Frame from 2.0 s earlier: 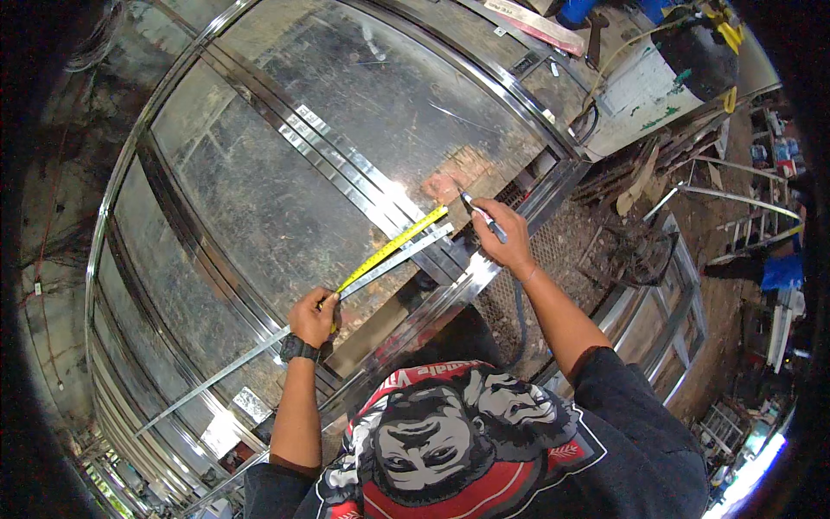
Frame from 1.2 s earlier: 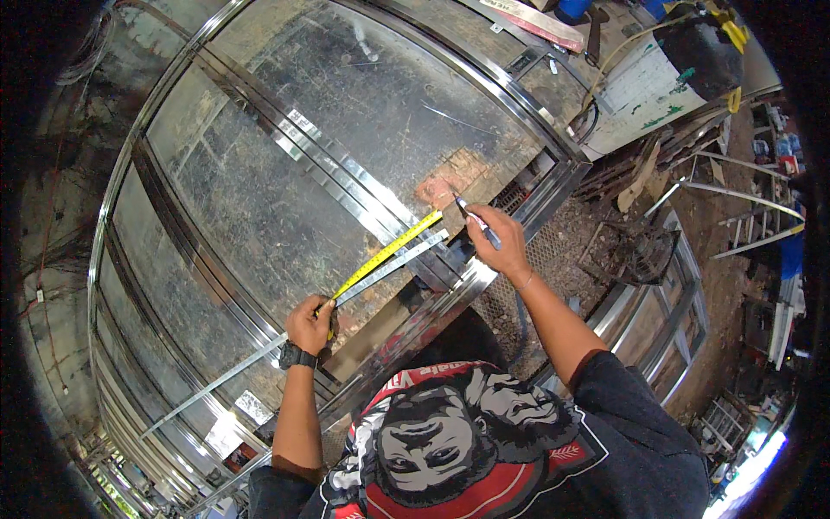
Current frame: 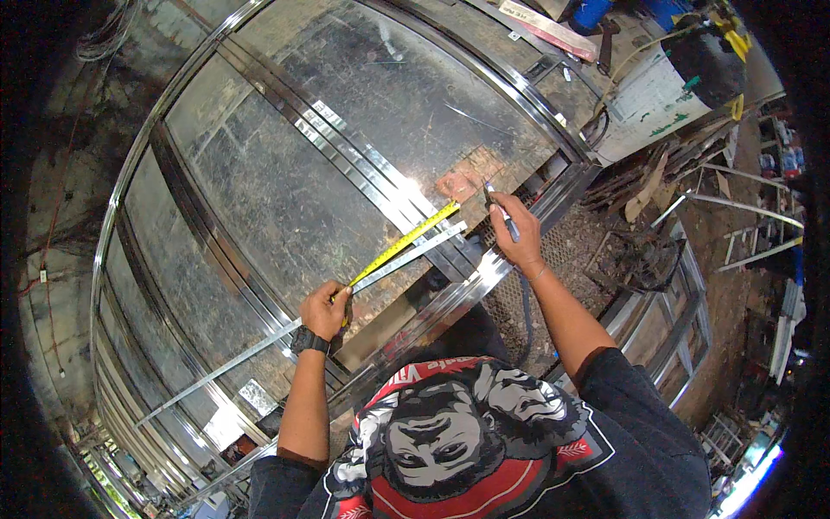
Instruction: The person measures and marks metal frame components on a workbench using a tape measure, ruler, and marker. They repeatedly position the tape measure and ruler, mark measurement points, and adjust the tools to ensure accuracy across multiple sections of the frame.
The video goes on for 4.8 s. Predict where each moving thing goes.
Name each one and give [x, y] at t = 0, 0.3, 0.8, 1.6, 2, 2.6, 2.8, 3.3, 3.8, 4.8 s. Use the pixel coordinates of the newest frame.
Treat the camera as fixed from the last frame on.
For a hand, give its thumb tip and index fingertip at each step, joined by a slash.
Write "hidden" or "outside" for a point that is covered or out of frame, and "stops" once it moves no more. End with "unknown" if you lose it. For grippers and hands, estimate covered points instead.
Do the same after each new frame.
blue and white marker: [502, 213] [502, 212] [504, 213] [505, 213] [505, 213] [505, 213] [504, 212] [504, 211] [495, 206] [469, 193]
right hand: [495, 208]/[495, 195] [495, 208]/[495, 196] [495, 208]/[495, 196] [497, 207]/[496, 194] [496, 207]/[497, 194] [497, 207]/[497, 194] [497, 207]/[496, 195] [497, 207]/[496, 194] [474, 218]/[485, 192] [445, 233]/[459, 176]

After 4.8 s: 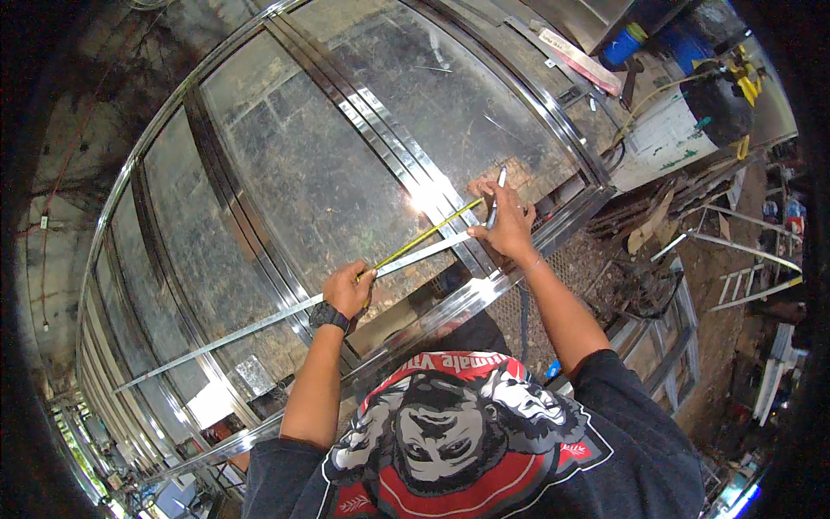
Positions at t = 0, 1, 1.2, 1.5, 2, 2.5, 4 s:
purple and yellow tape measure: [359, 285] [363, 299] [365, 303] [376, 343] [345, 270] [343, 256] [343, 256]
blue and white marker: [497, 199] [527, 220] [527, 223] [511, 241] [508, 236] [516, 239] [538, 208]
left hand: [374, 272]/[365, 273] [369, 266]/[361, 267] [367, 271]/[357, 268] [384, 297]/[352, 270] [357, 232]/[342, 215] [397, 226]/[387, 213] [442, 237]/[424, 223]
right hand: [469, 233]/[490, 182] [514, 226]/[529, 203] [516, 228]/[527, 207] [501, 243]/[508, 226] [500, 237]/[505, 221] [508, 236]/[512, 223] [514, 208]/[528, 197]

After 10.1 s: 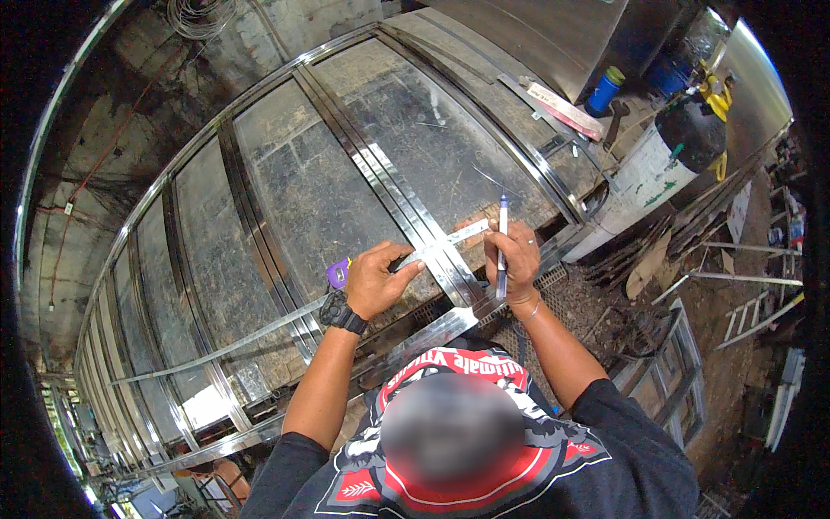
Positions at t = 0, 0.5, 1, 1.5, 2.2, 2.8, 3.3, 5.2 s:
blue and white marker: [502, 245] [524, 272] [560, 301] [571, 365] [526, 427] [548, 445] [552, 449] [496, 352]
left hand: [422, 267]/[412, 254] [425, 276]/[422, 263] [471, 216]/[462, 181] [493, 213]/[502, 174] [417, 289]/[416, 251] [475, 317]/[486, 279] [474, 312]/[484, 274] [498, 367]/[510, 354]
right hand: [488, 240]/[489, 233] [512, 269]/[517, 257] [550, 297]/[558, 286] [564, 358]/[574, 354] [531, 419]/[539, 418] [553, 440]/[559, 436] [556, 443]/[562, 439] [492, 357]/[504, 348]

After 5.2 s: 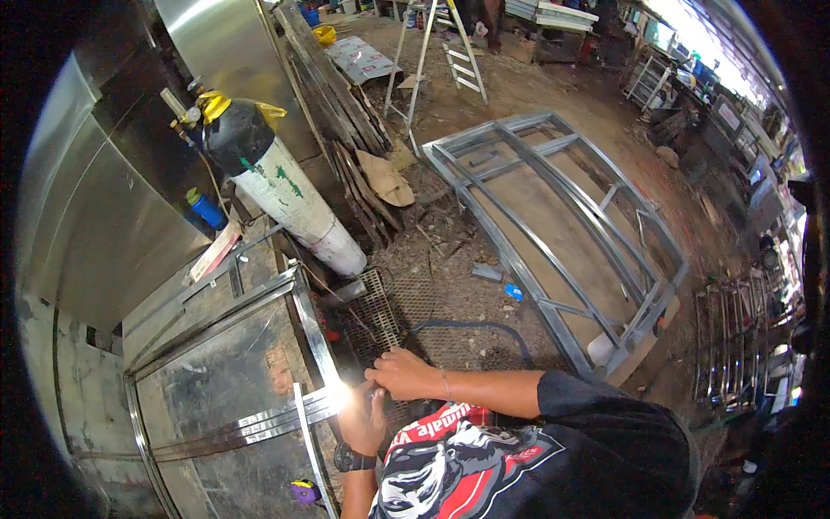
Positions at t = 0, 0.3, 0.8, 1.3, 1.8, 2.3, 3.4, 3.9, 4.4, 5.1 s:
blue and white marker: [371, 389] [360, 398] [356, 413] [365, 410] [366, 414] [353, 432] [363, 475] [366, 470] [373, 468] [374, 468]
left hand: [379, 394]/[369, 381] [361, 408]/[356, 401] [358, 414]/[357, 418] [367, 412]/[372, 413] [366, 414]/[368, 413] [356, 435]/[357, 433] [363, 474]/[359, 471] [369, 472]/[363, 469] [378, 471]/[371, 467] [377, 470]/[369, 467]
right hand: [383, 389]/[376, 378] [369, 399]/[374, 390] [364, 414]/[360, 405] [369, 403]/[363, 397] [372, 406]/[362, 403] [358, 419]/[351, 415] [369, 472]/[366, 463] [371, 466]/[372, 457] [379, 463]/[378, 455] [382, 463]/[378, 455]

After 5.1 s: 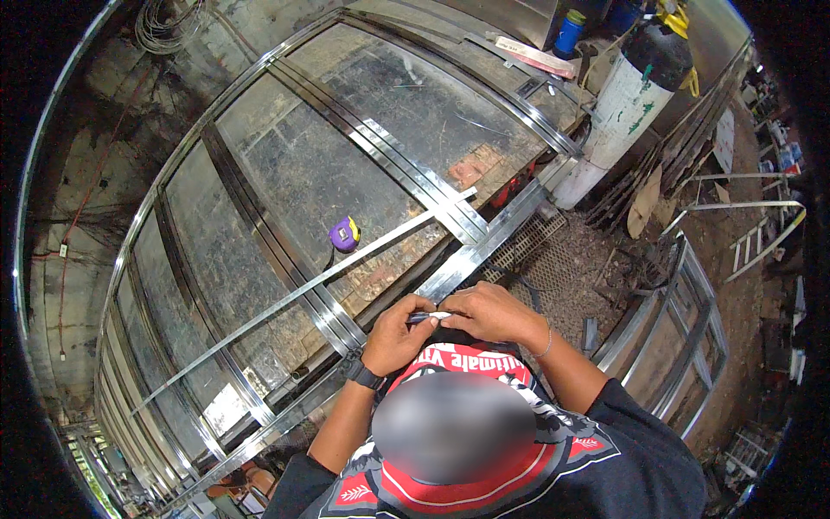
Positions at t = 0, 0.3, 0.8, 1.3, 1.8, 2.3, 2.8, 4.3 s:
blue and white marker: [433, 315] [433, 315] [431, 313] [429, 311] [429, 308] [430, 304] [430, 304] [513, 180]
left hand: [435, 321]/[431, 309] [435, 321]/[432, 309] [434, 316]/[428, 301] [434, 314]/[429, 296] [427, 309]/[424, 307] [434, 309]/[428, 301] [431, 307]/[428, 300] [356, 247]/[325, 231]
right hand: [445, 324]/[448, 314] [445, 324]/[448, 313] [444, 320]/[448, 313] [441, 319]/[444, 312] [442, 316]/[443, 308] [443, 314]/[447, 305] [441, 314]/[444, 305] [506, 180]/[504, 164]

